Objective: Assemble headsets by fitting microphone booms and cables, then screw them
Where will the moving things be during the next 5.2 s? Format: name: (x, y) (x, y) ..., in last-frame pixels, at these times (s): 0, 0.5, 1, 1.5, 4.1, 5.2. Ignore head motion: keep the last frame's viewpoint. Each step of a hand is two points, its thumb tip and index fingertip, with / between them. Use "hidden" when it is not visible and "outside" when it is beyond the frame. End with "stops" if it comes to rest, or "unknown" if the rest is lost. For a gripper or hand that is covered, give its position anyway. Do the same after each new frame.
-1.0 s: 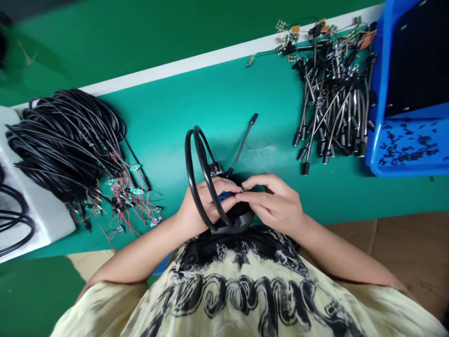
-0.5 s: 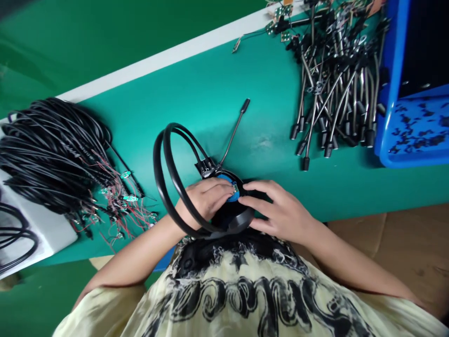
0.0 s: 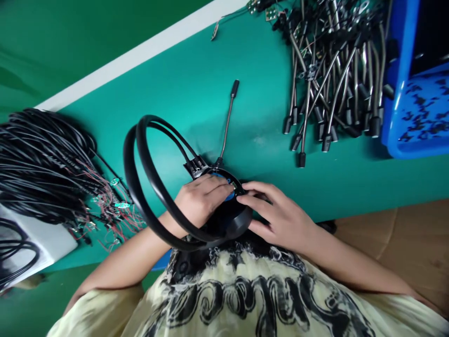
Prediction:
black headset with blue earcup and microphone boom: (203, 195) (202, 201) (202, 199) (193, 177) (212, 187) (206, 198)
left hand: (230, 198)/(235, 189) (227, 197)/(234, 189) (228, 196)/(234, 189) (220, 191)/(226, 185) (233, 193)/(233, 186) (228, 222)/(238, 190)
right hand: (246, 219)/(238, 200) (245, 222)/(237, 203) (254, 230)/(254, 191) unknown

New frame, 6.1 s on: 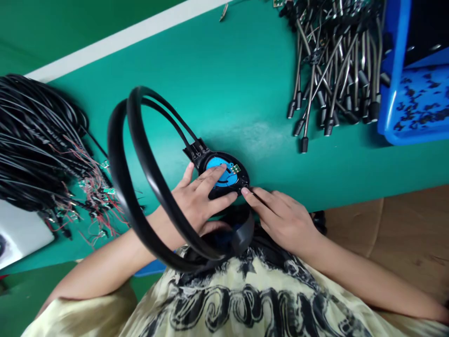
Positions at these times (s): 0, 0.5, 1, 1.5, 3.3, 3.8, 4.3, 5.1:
black headset with blue earcup and microphone boom: (200, 192) (197, 195) (201, 185) (195, 188) hidden (255, 159) stops
coiled black cable: hidden hidden hidden hidden (29, 190) (91, 144) (162, 92) (136, 108)
left hand: (225, 221)/(236, 194) (225, 216)/(238, 198) (227, 211)/(247, 187) (233, 208)/(247, 185) outside/(20, 183) unknown
right hand: (262, 209)/(245, 193) (254, 209)/(247, 192) (259, 206)/(246, 193) (253, 204)/(246, 193) unknown

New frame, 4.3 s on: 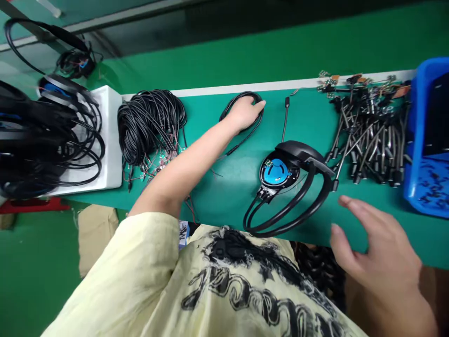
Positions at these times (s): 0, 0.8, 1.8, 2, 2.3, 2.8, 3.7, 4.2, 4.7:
black headset with blue earcup and microphone boom: (293, 176) (293, 176) (293, 176) (293, 176) (293, 176) (293, 176) (293, 176) (289, 182) (279, 180)
coiled black cable: (242, 117) (234, 120) (236, 117) (237, 116) (238, 117) (239, 116) (243, 114) (251, 113) (248, 116)
left hand: (268, 99)/(263, 107) (191, 165)/(192, 165) (230, 172)/(235, 164) (240, 180)/(242, 160) (237, 180)/(238, 177) (242, 177)/(242, 174) (255, 186)/(258, 176) (269, 183)/(271, 174) (281, 176)/(273, 176)
right hand: (326, 223)/(351, 200) (204, 170)/(202, 159) (243, 170)/(233, 165) (246, 171)/(236, 162) (246, 179)/(240, 176) (249, 177)/(245, 168) (259, 181)/(253, 169) (287, 190)/(295, 176) (295, 177)/(297, 154)

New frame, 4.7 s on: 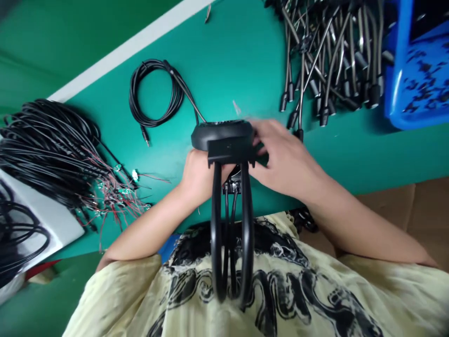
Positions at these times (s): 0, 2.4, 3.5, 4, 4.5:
black headset with blue earcup and microphone boom: (228, 168) (212, 146) (217, 153) (215, 153) (212, 153)
left hand: (234, 156)/(229, 156) (225, 153)/(232, 144) (239, 147)/(236, 138) stops

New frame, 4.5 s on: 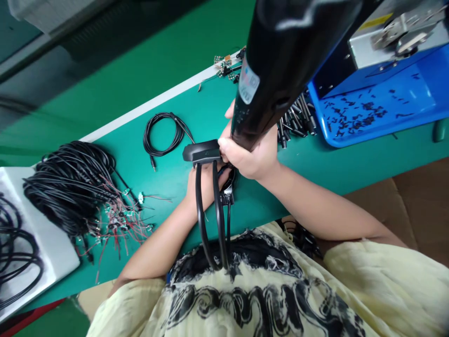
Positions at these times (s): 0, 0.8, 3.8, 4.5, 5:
black headset with blue earcup and microphone boom: (209, 173) (207, 170) (209, 178) (216, 177) (225, 178)
left hand: (229, 168)/(227, 163) (217, 171)/(220, 169) (231, 170)/(224, 163) (230, 171)/(223, 165) (187, 185)/(197, 171)

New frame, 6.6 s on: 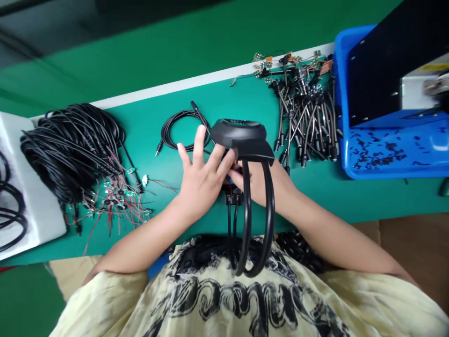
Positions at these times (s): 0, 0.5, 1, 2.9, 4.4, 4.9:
black headset with blue earcup and microphone boom: (243, 164) (237, 161) (238, 159) outside stops
black headset with blue earcup: hidden hidden hidden outside (225, 172) (208, 184)
left hand: (226, 170)/(241, 155) (225, 173)/(238, 141) (227, 172)/(240, 138) (44, 228)/(41, 222) (217, 193)/(220, 182) (214, 197)/(221, 175)

